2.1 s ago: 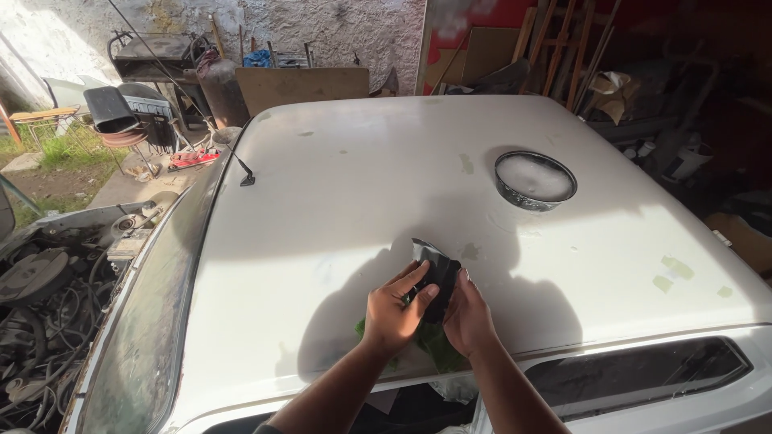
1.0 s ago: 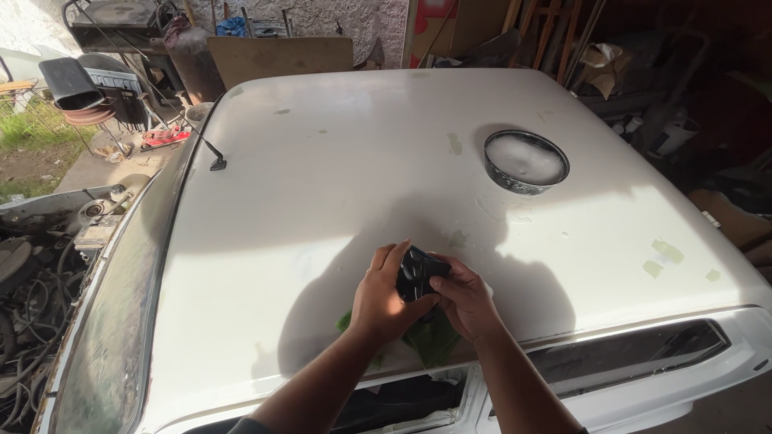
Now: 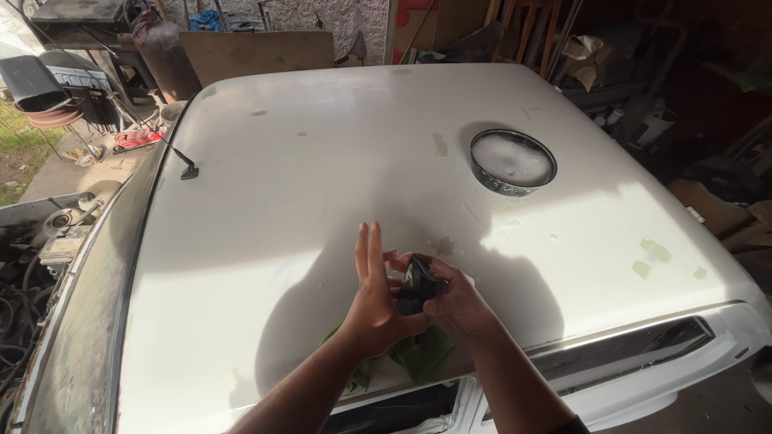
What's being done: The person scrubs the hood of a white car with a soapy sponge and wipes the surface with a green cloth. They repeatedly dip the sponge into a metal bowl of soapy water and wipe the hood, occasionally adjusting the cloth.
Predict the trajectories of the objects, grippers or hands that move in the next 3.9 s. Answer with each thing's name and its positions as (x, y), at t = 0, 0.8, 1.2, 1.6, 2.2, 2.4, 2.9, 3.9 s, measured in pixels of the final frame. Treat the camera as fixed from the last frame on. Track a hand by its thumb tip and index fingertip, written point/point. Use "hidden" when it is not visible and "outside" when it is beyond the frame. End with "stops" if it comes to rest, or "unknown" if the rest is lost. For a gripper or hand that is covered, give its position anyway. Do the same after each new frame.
black and blue sanding sponge: (417, 285) (498, 178) (522, 145) (541, 133) (435, 227) (449, 226) (436, 240) (435, 255)
green cloth: (413, 356) (407, 333) (406, 337) (407, 337) (403, 338) (403, 339) (408, 340) (470, 318)
left hand: (429, 316)/(370, 224) (380, 335)/(399, 315) (379, 334)/(396, 316) (378, 334)/(398, 312) (375, 336)/(393, 314) (375, 336)/(393, 315) (392, 344)/(402, 310) (468, 379)/(497, 327)
right hand: (428, 306)/(407, 257) (500, 178)/(502, 160) (520, 154)/(525, 125) (539, 130)/(553, 111) (430, 247)/(433, 218) (442, 234)/(447, 223) (423, 262)/(438, 242) (435, 258)/(442, 239)

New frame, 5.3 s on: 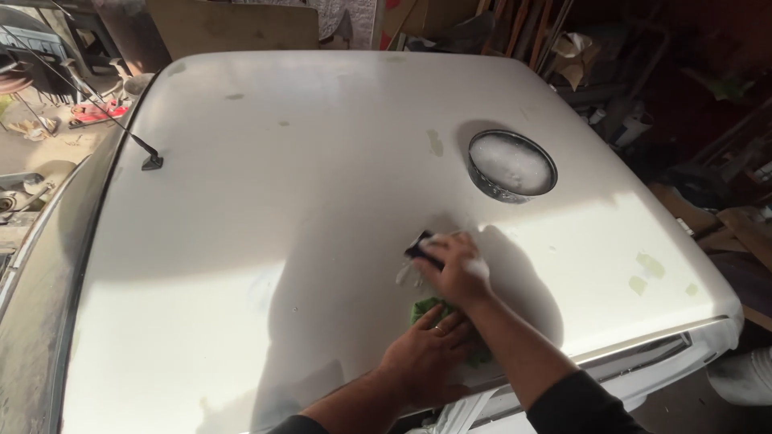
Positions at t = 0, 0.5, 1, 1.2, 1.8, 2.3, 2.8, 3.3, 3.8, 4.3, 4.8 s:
black and blue sanding sponge: (426, 251) (426, 260) (423, 272) (441, 250) (432, 247) (433, 245) (439, 240) (444, 242) stops
left hand: (468, 396)/(481, 338) (467, 395)/(477, 334) (465, 393)/(472, 334) (464, 390)/(475, 336) (462, 383)/(474, 330) stops
right hand: (428, 244)/(441, 228) (427, 253)/(434, 234) (430, 269)/(433, 248) (442, 243)/(450, 228) (416, 273)/(421, 251) (417, 278)/(422, 257) (422, 274)/(428, 252) (428, 275)/(434, 255) (425, 269)/(431, 248) (429, 275)/(436, 254) (429, 268)/(435, 249)

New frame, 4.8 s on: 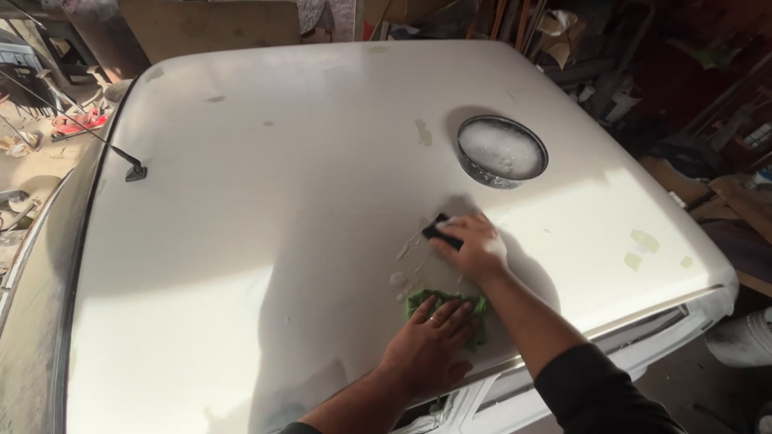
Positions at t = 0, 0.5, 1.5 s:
black and blue sanding sponge: (443, 233) (444, 236) (436, 262)
green cloth: (448, 315) (446, 316) (458, 330)
left hand: (466, 370)/(475, 319) (467, 371)/(473, 322) (431, 363)/(427, 337)
right hand: (426, 263)/(431, 243) (428, 267)/(436, 247) (490, 311)/(484, 296)

